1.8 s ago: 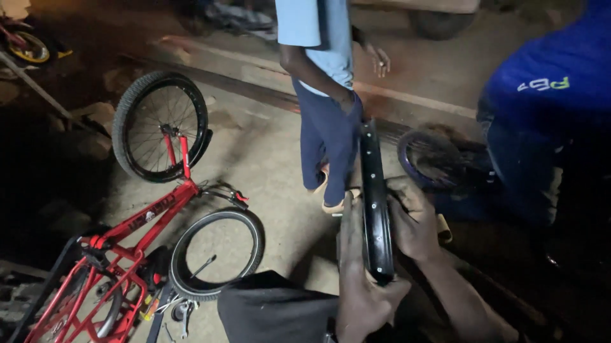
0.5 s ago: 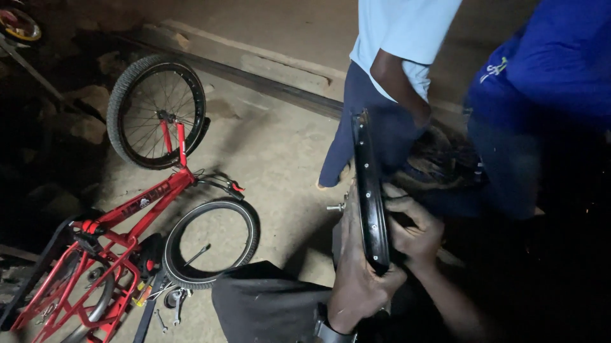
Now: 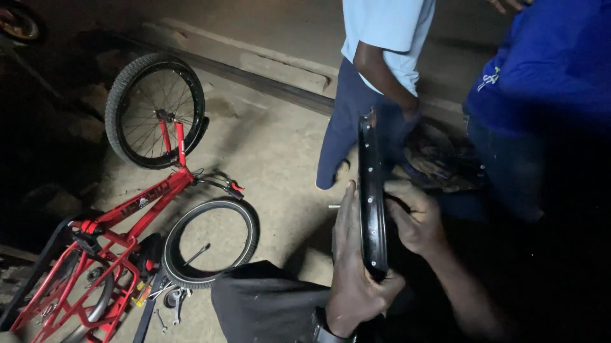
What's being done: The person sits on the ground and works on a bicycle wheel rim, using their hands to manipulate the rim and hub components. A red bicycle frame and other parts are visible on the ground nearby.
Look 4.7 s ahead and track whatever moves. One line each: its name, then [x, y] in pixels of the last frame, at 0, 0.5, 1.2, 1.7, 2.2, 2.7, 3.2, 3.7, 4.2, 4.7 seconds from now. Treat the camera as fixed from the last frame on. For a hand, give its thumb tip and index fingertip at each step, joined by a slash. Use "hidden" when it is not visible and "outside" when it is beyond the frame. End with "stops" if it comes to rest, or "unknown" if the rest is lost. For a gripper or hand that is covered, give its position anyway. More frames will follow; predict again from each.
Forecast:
black spoked bicycle wheel rim with hub: [371, 195] [369, 198] [367, 195] [373, 196] [368, 196] [354, 192] [354, 194] [356, 202] [365, 196] [364, 185]
left hand: [394, 276]/[356, 194] [388, 273]/[354, 196] [386, 274]/[357, 201] [382, 273]/[378, 238] [377, 270]/[356, 204] [377, 260]/[338, 200] [379, 253]/[339, 195] [383, 245]/[347, 191] [380, 217]/[350, 166] [381, 223]/[346, 178]
right hand: [386, 201]/[381, 190] [383, 203]/[379, 191] [381, 198]/[379, 187] [381, 200]/[368, 200] [376, 211]/[363, 194] [388, 198]/[385, 189] [373, 207]/[367, 207] [379, 217]/[371, 206] [389, 192]/[387, 173] [379, 158]/[377, 143]

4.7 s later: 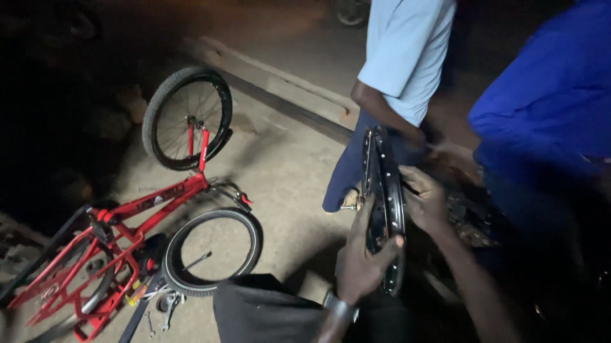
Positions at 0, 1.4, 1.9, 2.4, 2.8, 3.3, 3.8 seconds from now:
black spoked bicycle wheel rim with hub: [384, 205] [332, 203] [322, 242] [303, 235] [286, 247] [284, 239] [287, 237]
left hand: [400, 237]/[370, 195] [329, 198]/[322, 180] [267, 240]/[262, 232] [269, 242]/[277, 238] [247, 251]/[256, 247] [245, 247]/[256, 249] [250, 243]/[258, 249]
right hand: [399, 184]/[397, 170] [368, 246]/[362, 240] [323, 214]/[328, 219] [298, 197]/[299, 203] [316, 226]/[310, 227] [312, 222]/[314, 234] [312, 217]/[312, 229]

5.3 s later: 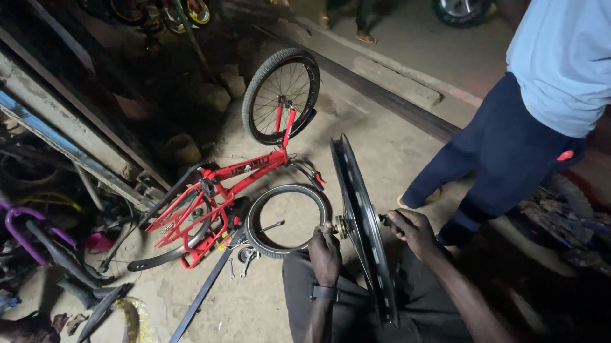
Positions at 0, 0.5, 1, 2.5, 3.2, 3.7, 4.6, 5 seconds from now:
black spoked bicycle wheel rim with hub: [362, 227] [363, 227] [364, 227] [450, 222] [434, 240] [441, 240] [445, 246] [453, 235]
left hand: [326, 224]/[333, 233] [326, 224]/[334, 233] [327, 225]/[334, 234] [408, 224]/[399, 209] [442, 242]/[427, 204] [441, 271]/[434, 225] [454, 283]/[445, 226] [466, 223]/[449, 192]
right hand: [391, 213]/[392, 227] [391, 213]/[393, 228] [392, 213]/[389, 225] [473, 253]/[463, 246] [456, 277]/[442, 272] [451, 217]/[449, 184] [457, 229]/[465, 191] [485, 230]/[482, 218]

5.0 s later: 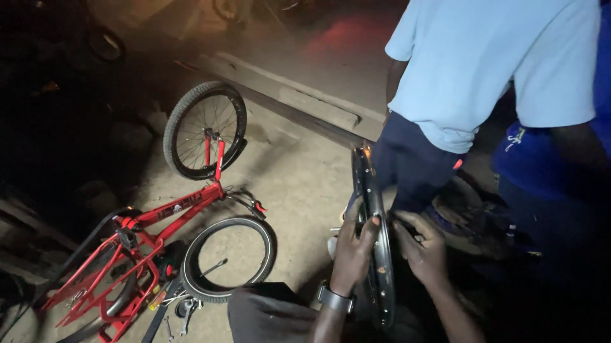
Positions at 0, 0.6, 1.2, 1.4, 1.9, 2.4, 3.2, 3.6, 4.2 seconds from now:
black spoked bicycle wheel rim with hub: [372, 235] [380, 225] [373, 237] [366, 232] [360, 227] [381, 249] [376, 251] [378, 256] [387, 256]
left hand: [376, 220]/[362, 197] [373, 204]/[368, 184] [356, 223]/[364, 217] [351, 217]/[357, 209] [345, 208]/[352, 202] [359, 231]/[351, 215] [371, 244]/[347, 205] [380, 272]/[354, 213] [391, 278]/[373, 225]
right hand: [397, 225]/[394, 216] [394, 235]/[387, 229] [397, 213]/[384, 205] [393, 232]/[387, 222] [387, 256]/[380, 258] [403, 240]/[395, 230] [398, 240]/[385, 220] [393, 232]/[389, 212] [411, 231]/[397, 221]

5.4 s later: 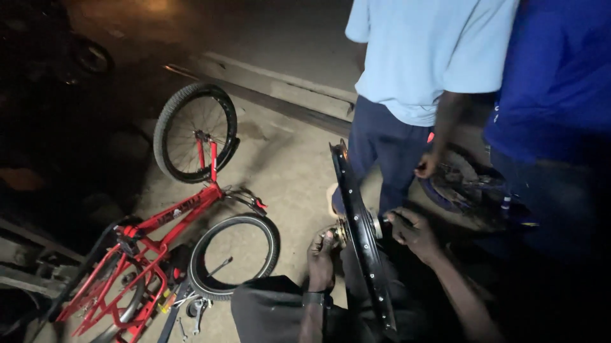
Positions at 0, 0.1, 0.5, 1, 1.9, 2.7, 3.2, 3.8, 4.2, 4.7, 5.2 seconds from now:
right hand: [392, 216]/[386, 218] [388, 218]/[387, 220] [388, 217]/[389, 223] [389, 219]/[385, 220] [391, 220]/[390, 227] [393, 220]/[391, 226] [393, 220]/[391, 228] [394, 220]/[393, 228] [394, 221]/[393, 226] stops

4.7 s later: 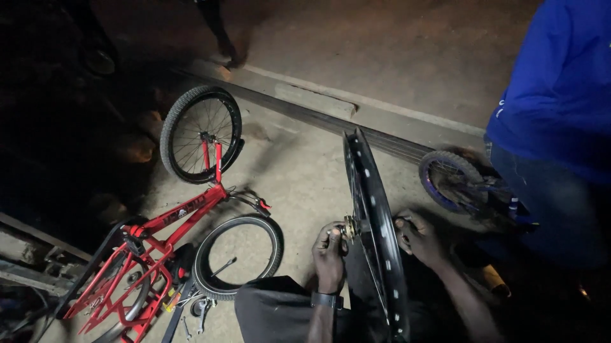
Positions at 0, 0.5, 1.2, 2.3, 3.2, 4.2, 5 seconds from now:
black spoked bicycle wheel rim with hub: [373, 230] [376, 231] [373, 232] [373, 231] [370, 220] [327, 223] [208, 256]
left hand: [337, 229]/[346, 227] [335, 228]/[343, 225] [334, 229]/[342, 227] [335, 230]/[342, 227] [330, 236]/[334, 235] [298, 242]/[308, 239] [204, 279]/[188, 272]
right hand: [399, 221]/[399, 226] [400, 222]/[396, 223] [396, 221]/[394, 227] [396, 222]/[396, 229] [425, 206]/[417, 200] [345, 202]/[339, 200] [203, 229]/[227, 236]

